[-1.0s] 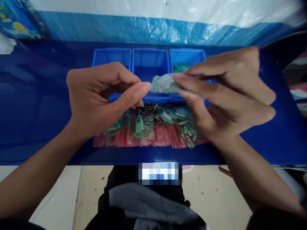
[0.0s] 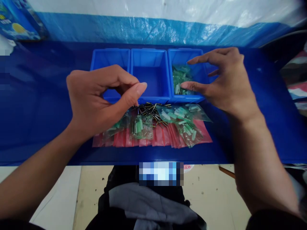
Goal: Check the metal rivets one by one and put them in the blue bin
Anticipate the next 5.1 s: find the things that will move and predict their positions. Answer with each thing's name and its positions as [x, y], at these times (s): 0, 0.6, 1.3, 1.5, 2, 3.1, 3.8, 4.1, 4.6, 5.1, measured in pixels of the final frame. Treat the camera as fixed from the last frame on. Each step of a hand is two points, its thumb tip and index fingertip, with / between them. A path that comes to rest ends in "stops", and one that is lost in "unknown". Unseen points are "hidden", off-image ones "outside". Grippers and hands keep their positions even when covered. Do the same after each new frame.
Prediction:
small green bag of rivets: [167, 114] [169, 117] [167, 96] [164, 91] [163, 84] [181, 79] [181, 79] [181, 79] [181, 79] hidden
small green bag of rivets: [142, 127] [142, 127] [142, 127] [142, 127] [142, 127] [142, 127] [142, 127] [142, 127] [140, 123] [164, 92]
left hand: [142, 85]/[138, 94] [140, 103]/[143, 93] [151, 109]/[162, 90] [141, 96]/[150, 92] [135, 89]/[161, 65] [133, 78]/[132, 86] [135, 83]/[136, 87] [137, 87]/[136, 85] [135, 103]/[141, 95] [145, 96]/[157, 76]

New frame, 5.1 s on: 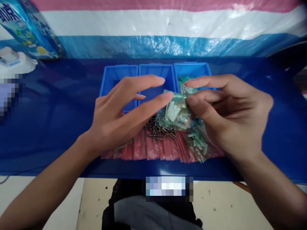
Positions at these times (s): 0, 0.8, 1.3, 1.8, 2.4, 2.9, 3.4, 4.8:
small green bag of rivets: [175, 111] [168, 113] [171, 114] [174, 111] [211, 70] [189, 92] [191, 83] [191, 83]
small green bag of rivets: [189, 125] [189, 125] [189, 125] [189, 125] [189, 125] [189, 125] hidden [175, 113]
left hand: [155, 112]/[168, 95] [149, 111]/[167, 101] [152, 113]/[171, 101] [148, 110]/[164, 104] [148, 106]/[153, 108] [149, 108]/[149, 107] [147, 103]/[148, 101] [160, 124]/[163, 109]
right hand: [187, 102]/[188, 86] [183, 115]/[180, 96] [177, 120]/[171, 115] [190, 110]/[199, 130] [218, 73]/[227, 58] [198, 88]/[193, 86] [179, 112]/[175, 106] [185, 117]/[179, 102]

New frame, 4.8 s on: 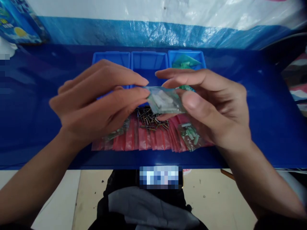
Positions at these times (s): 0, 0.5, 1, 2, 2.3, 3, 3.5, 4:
small green bag of rivets: [166, 100] [163, 97] [159, 93] [184, 79] stops
left hand: [150, 112]/[153, 96] [144, 100]/[162, 79] [150, 99]/[146, 98] [127, 72]/[138, 66] [129, 74]/[139, 69] [131, 74]/[140, 70] [135, 81]/[140, 81] [137, 94]/[144, 91]
right hand: [175, 103]/[167, 84] [174, 99]/[178, 75] unknown

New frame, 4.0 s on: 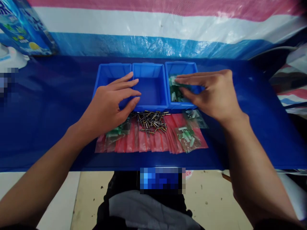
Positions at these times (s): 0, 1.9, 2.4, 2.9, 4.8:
small green bag of rivets: [118, 132] [151, 101] [161, 107] hidden hidden
small green bag of rivets: [194, 118] [194, 118] [194, 118] [194, 118] [152, 101]
left hand: [138, 101]/[144, 98] [148, 111]/[150, 98] [145, 105]/[144, 94] [133, 84]/[145, 91] [140, 102]/[152, 96]
right hand: [180, 89]/[174, 83] [162, 111]/[157, 94] [167, 111]/[165, 88] unknown

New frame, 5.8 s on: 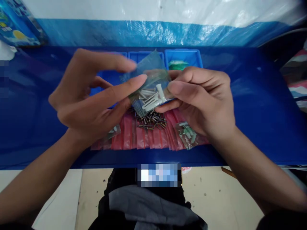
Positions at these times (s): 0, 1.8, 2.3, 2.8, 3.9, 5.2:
small green bag of rivets: [151, 86] [187, 78] hidden hidden hidden hidden
small green bag of rivets: [188, 135] [188, 134] [164, 90] [165, 87] [149, 81] [196, 52]
right hand: [168, 89]/[171, 96] [189, 139]/[173, 125] [163, 107]/[161, 76] [170, 91]/[159, 88] unknown

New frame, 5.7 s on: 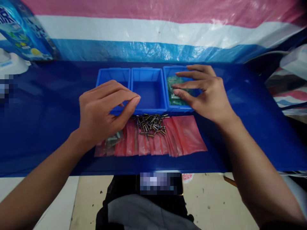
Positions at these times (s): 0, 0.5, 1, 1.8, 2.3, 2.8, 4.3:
small green bag of rivets: [114, 139] [115, 129] [136, 109] [159, 91] [169, 98] [181, 79] hidden
small green bag of rivets: hidden hidden [110, 128] hidden hidden [111, 122] [176, 92]
left hand: [138, 100]/[139, 102] [105, 149]/[120, 138] [129, 102]/[129, 86] unknown
right hand: [175, 92]/[173, 87] [180, 88]/[173, 78] [158, 117]/[148, 103] [172, 111]/[171, 82] [176, 92]/[173, 85] [188, 74]/[185, 71] [178, 100]/[175, 93]

